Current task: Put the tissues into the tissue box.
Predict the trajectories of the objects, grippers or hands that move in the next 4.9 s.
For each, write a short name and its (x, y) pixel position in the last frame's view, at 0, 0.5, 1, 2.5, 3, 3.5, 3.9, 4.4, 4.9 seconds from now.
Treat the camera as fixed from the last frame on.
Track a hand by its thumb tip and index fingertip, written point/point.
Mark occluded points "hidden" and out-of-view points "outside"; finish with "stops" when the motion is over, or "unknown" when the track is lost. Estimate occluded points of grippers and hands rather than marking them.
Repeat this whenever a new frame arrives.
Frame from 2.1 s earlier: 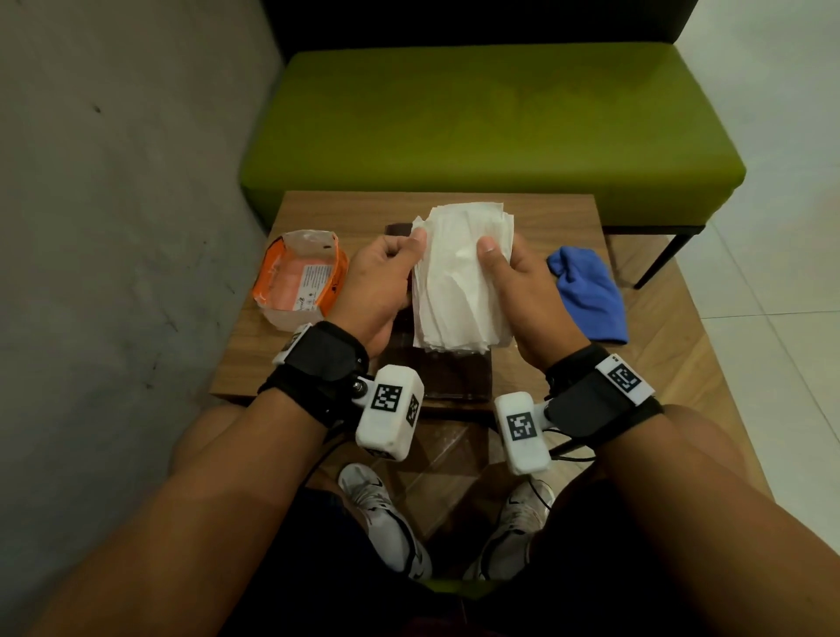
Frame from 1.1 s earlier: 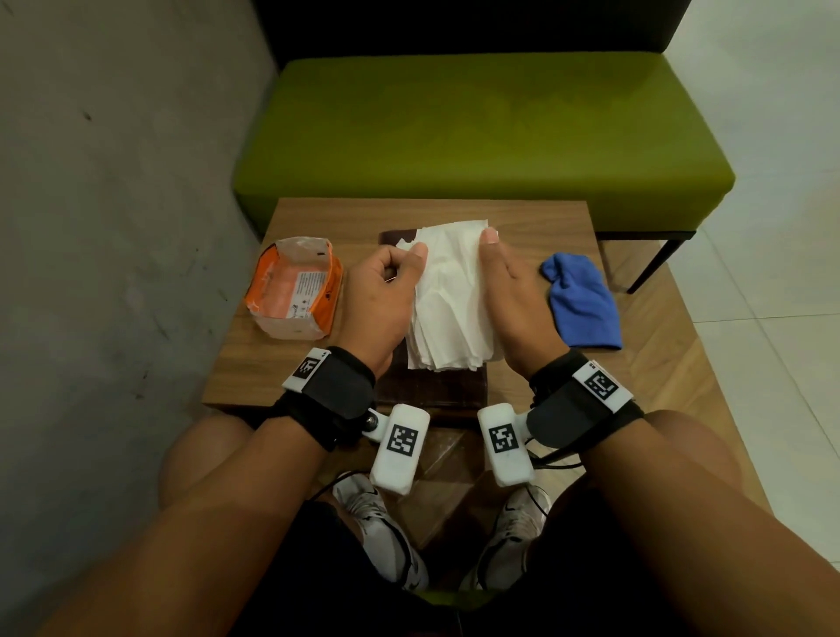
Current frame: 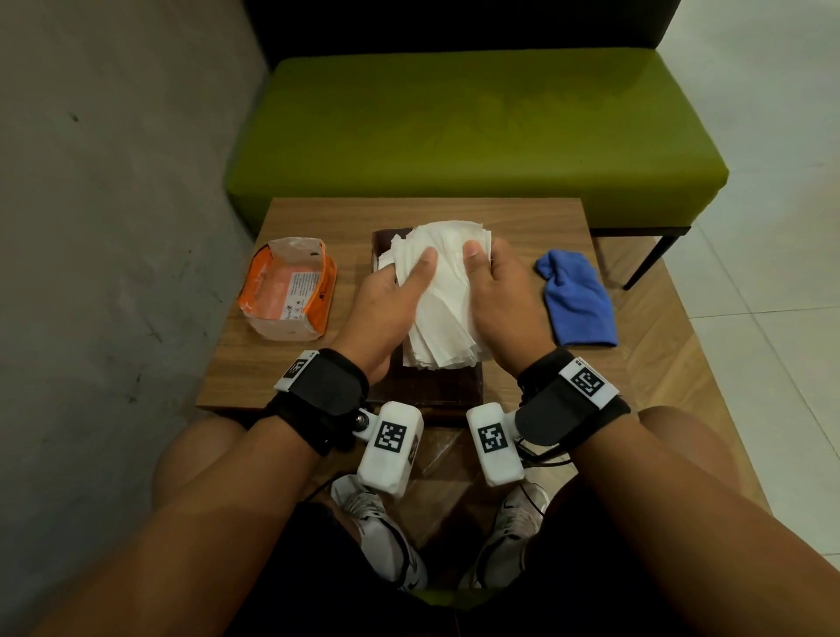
stack of white tissues: (442, 294) (459, 280) (469, 266) (462, 268) (446, 275) (441, 270) (440, 275) (440, 275) (433, 273)
left hand: (426, 254)/(436, 262) (449, 306)/(430, 327) (432, 291)/(412, 300) (442, 301)/(433, 308) (423, 228)/(446, 246) (398, 221)/(415, 227) (403, 235)/(417, 235) (402, 239)/(423, 239) (399, 235)/(422, 241)
right hand: (473, 241)/(465, 254) (487, 231)/(483, 253) (502, 218)/(497, 236) (485, 212)/(481, 233) (473, 218)/(466, 238) (484, 209)/(495, 218) (465, 223)/(471, 245) (465, 220)/(470, 244) (457, 222)/(467, 246)

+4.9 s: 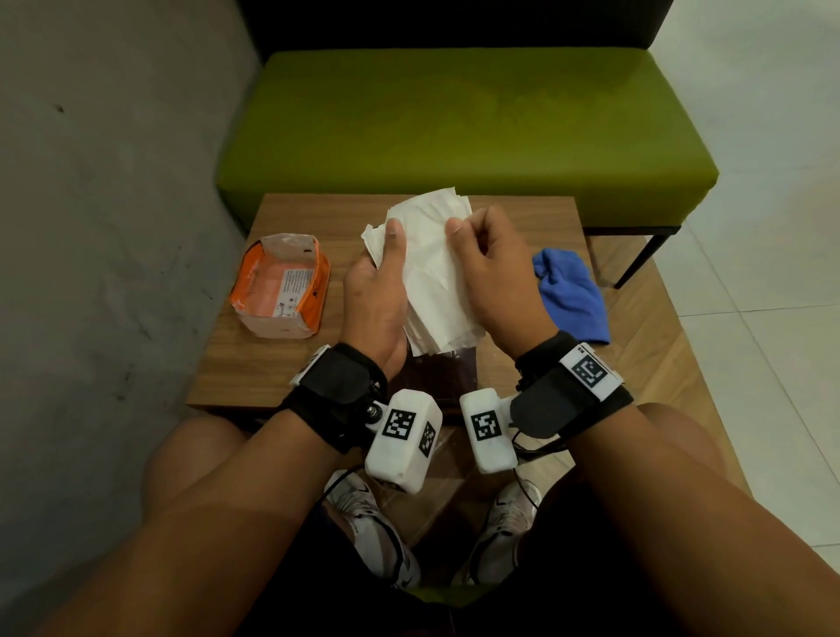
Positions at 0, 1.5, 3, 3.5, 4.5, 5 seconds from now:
stack of white tissues: (428, 271) (420, 274) (434, 262) (437, 252) (444, 274) (457, 263)
left hand: (394, 232)/(417, 239) (379, 246)/(392, 235) (400, 232)/(400, 249) (419, 257)/(424, 216) (446, 298)/(431, 227) (419, 291)/(399, 219)
right hand: (453, 219)/(463, 243) (451, 224)/(448, 230) (470, 223)/(453, 246) (468, 206)/(449, 228) (458, 213)/(444, 237) (495, 208)/(462, 231)

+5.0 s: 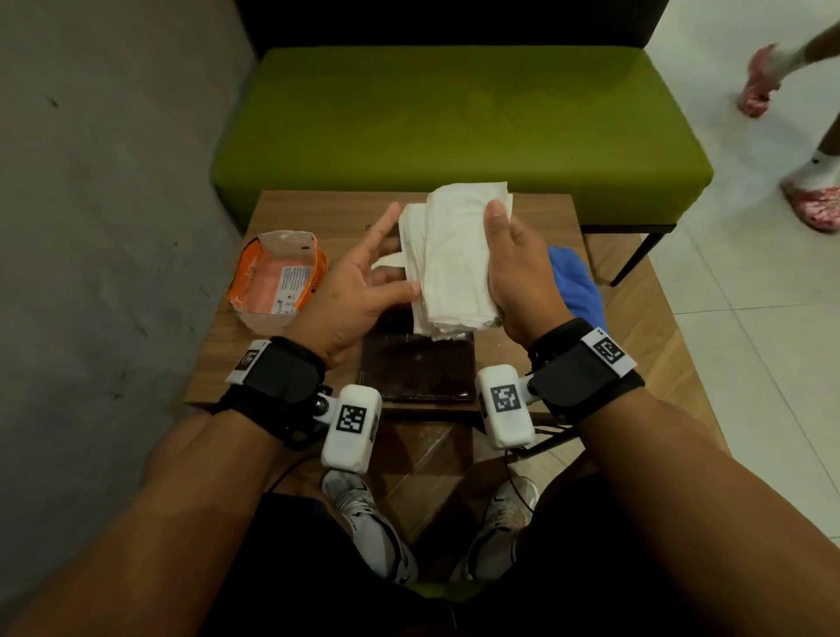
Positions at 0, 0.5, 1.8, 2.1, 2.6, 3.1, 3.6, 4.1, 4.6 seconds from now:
stack of white tissues: (457, 260) (410, 255) (427, 276) (429, 277) (434, 275) (426, 270) (432, 320) (422, 260) (422, 255)
left hand: (419, 288)/(399, 215) (402, 231)/(429, 238) (382, 242)/(406, 246) (372, 226)/(426, 238) (408, 232)/(433, 239) (382, 237)/(410, 253) (420, 259)/(422, 269) (387, 240)/(397, 241) (369, 234)/(348, 237)
right hand: (495, 205)/(462, 229) (426, 240)/(416, 240) (453, 237)/(464, 249) (455, 243)/(468, 255) (450, 229)/(439, 236) (458, 220)/(442, 251) (417, 267)/(436, 294) (465, 221)/(456, 245) (463, 239)/(470, 235)

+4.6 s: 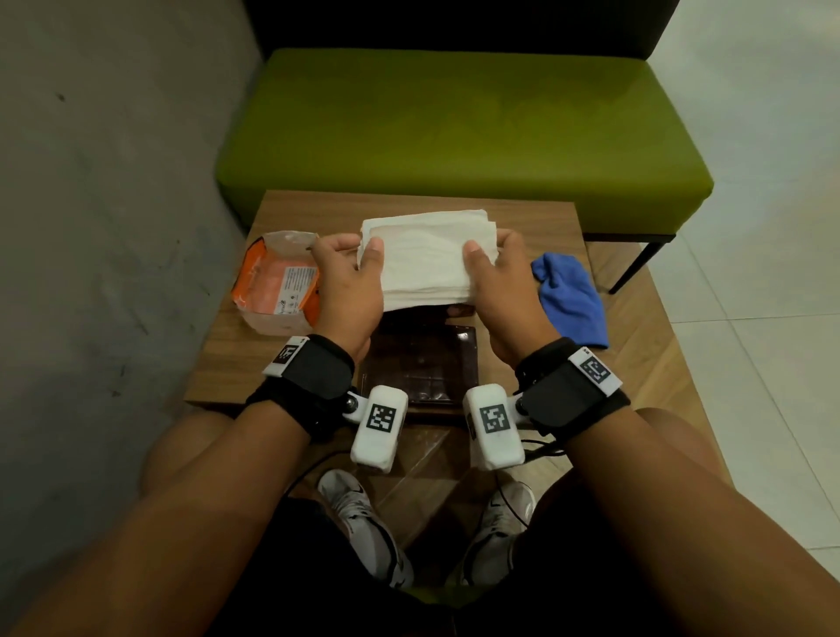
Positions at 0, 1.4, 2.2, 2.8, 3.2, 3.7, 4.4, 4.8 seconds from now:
left hand: (376, 236)/(355, 239) (396, 252)/(396, 230) (393, 256)/(395, 237) (395, 276)/(389, 245) (393, 288)/(388, 248) (392, 283)/(385, 253) (406, 276)/(408, 254) (405, 258)/(402, 241)
right hand: (469, 244)/(476, 240) (470, 248)/(460, 225) (477, 247)/(458, 231) (468, 260)/(467, 246) (455, 262)/(471, 260) (458, 265)/(469, 265) (450, 257)/(440, 260) (447, 258)/(438, 249)

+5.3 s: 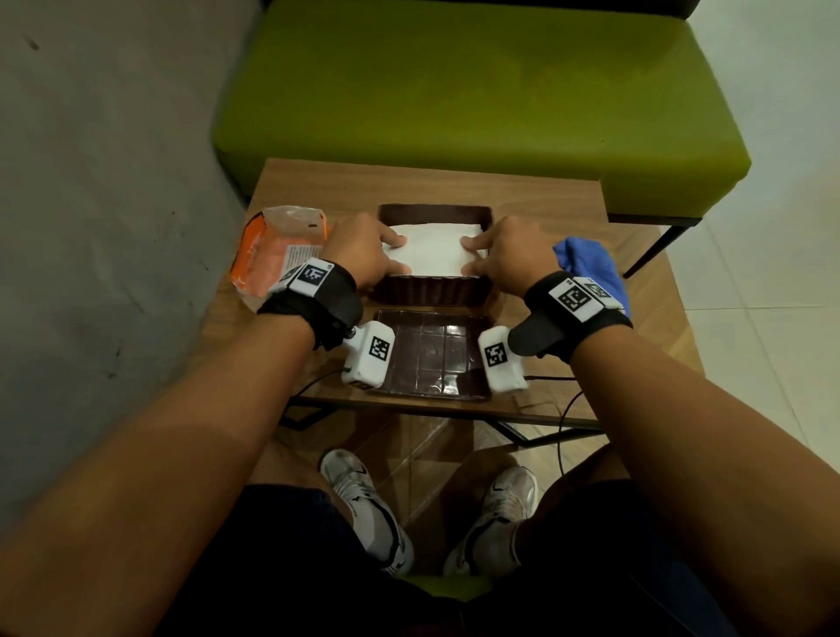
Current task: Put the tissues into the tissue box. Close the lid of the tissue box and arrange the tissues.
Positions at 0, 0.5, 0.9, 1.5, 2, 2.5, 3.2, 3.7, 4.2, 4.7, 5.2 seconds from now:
stack of white tissues: (433, 250) (434, 246) (434, 246) hidden hidden hidden (446, 185) (437, 245) (439, 242) (421, 242) (433, 240)
brown woven tissue box: (434, 257) (434, 257) (434, 257) (434, 257) (434, 257) (437, 276) (444, 227) (437, 265) stops
flat brown tissue box lid: (432, 355) (432, 355) (428, 355) (436, 249) (436, 231) (436, 237) hidden hidden hidden hidden hidden
left hand: (408, 269)/(397, 240) (351, 229)/(359, 225) (381, 333)/(373, 334) (377, 240)/(366, 231) (381, 230)/(374, 218) (382, 238)/(374, 228) (410, 252)/(371, 240) (421, 308)/(385, 245) (421, 304)/(393, 205) (418, 305)/(401, 207) (417, 304)/(402, 206)
right hand: (464, 269)/(469, 244) (533, 258)/(535, 277) (476, 345)/(492, 356) (495, 243)/(518, 239) (489, 222)/(503, 221) (489, 232)/(500, 236) (486, 256)/(498, 259) (481, 310)/(487, 261) (502, 257)/(512, 225) (435, 239)/(431, 240) (449, 219)/(445, 220)

